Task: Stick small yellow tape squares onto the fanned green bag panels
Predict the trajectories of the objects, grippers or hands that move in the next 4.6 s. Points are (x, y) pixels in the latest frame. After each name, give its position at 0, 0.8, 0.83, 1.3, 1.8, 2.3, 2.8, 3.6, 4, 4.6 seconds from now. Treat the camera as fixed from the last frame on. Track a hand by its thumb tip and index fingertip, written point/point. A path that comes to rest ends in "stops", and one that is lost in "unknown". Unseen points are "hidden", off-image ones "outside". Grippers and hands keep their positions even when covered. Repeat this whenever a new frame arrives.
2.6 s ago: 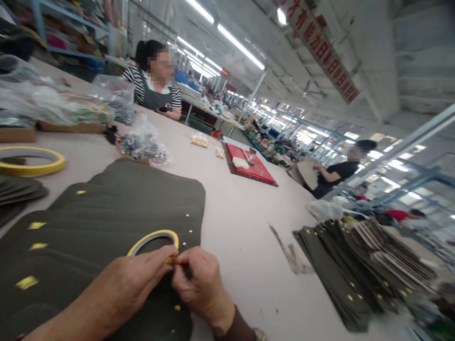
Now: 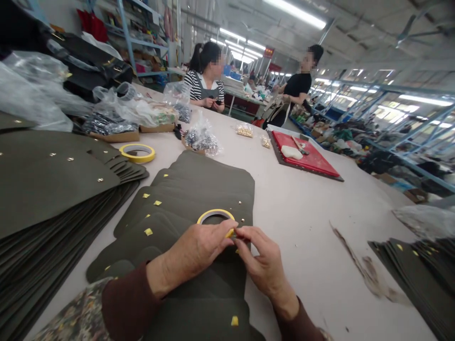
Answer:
yellow tape roll: (216, 225) (213, 217) (214, 217) (213, 240) (213, 240) (212, 219) (210, 220) (215, 222) (217, 228) (218, 228)
small yellow tape square: hidden (242, 230) (242, 229) (244, 231) (238, 242) (239, 250) (230, 260) stops
left hand: (229, 240)/(237, 227) (227, 234)/(228, 235) (226, 235)/(228, 235) (214, 300)/(227, 265) (227, 259)/(232, 247) (220, 241)/(225, 242) (220, 240)/(223, 240) (223, 235)/(236, 233) (228, 243)/(239, 230) (230, 241)/(230, 247)
right hand: (241, 241)/(233, 237) (247, 228)/(246, 230) (246, 228)/(245, 230) (245, 228)/(245, 231) (240, 239)/(241, 240) (242, 249)/(242, 254) (246, 245)/(246, 243) (240, 258)/(236, 265) (241, 242)/(234, 243) (244, 233)/(244, 238)

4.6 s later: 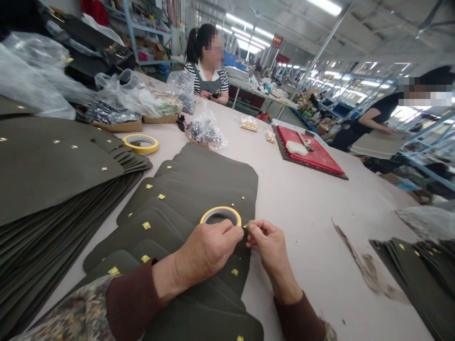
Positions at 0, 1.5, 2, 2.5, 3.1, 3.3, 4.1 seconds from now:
yellow tape roll: (220, 222) (200, 205) (211, 216) (206, 211) (200, 207) (202, 210) (198, 213)
small yellow tape square: hidden hidden hidden hidden (233, 208) (235, 206) (225, 238)
left hand: (232, 235)/(232, 241) (210, 217)/(217, 221) (222, 228)/(232, 214) (221, 221)/(223, 224) (214, 222)/(216, 222) (213, 226)/(217, 226) (210, 230)/(213, 232)

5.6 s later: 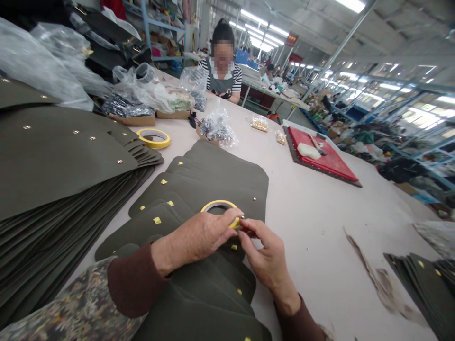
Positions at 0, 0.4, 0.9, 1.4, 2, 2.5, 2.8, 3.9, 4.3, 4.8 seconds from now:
yellow tape roll: (220, 215) (220, 214) (214, 209) (210, 208) (212, 208) (223, 214) (222, 214) (216, 203) stops
small yellow tape square: hidden hidden (241, 217) (237, 217) hidden hidden hidden (232, 242) stops
left hand: (231, 232)/(241, 216) (231, 229)/(234, 232) (226, 228)/(229, 230) (222, 228)/(226, 230) (225, 226)/(229, 227) (235, 229)/(242, 217) (233, 228)/(236, 228) (227, 220)/(230, 221) (228, 221)/(232, 219) (231, 220)/(235, 218)
right hand: (244, 234)/(238, 226) (244, 233)/(238, 234) (246, 217)/(245, 220) (244, 217)/(245, 215) (239, 223)/(237, 227) (246, 229)/(238, 229) (246, 229)/(240, 233) (249, 240)/(247, 243) (252, 245)/(250, 249) (249, 242)/(247, 246)

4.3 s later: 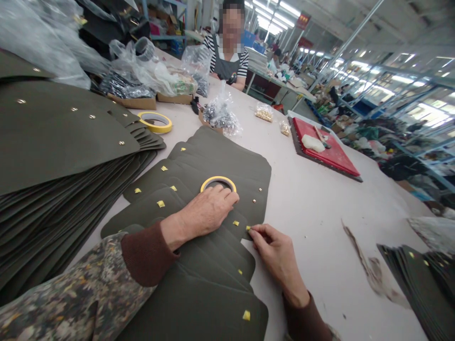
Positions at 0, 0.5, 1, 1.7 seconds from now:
yellow tape roll: (218, 189) (220, 190) (218, 191) (227, 194)
left hand: (230, 207)/(234, 206) (234, 206)/(237, 205) (231, 209)/(233, 206) (241, 210)/(242, 209)
right hand: (252, 231)/(250, 234) (250, 228)/(247, 232) (238, 234)/(233, 235) (256, 221)/(256, 212)

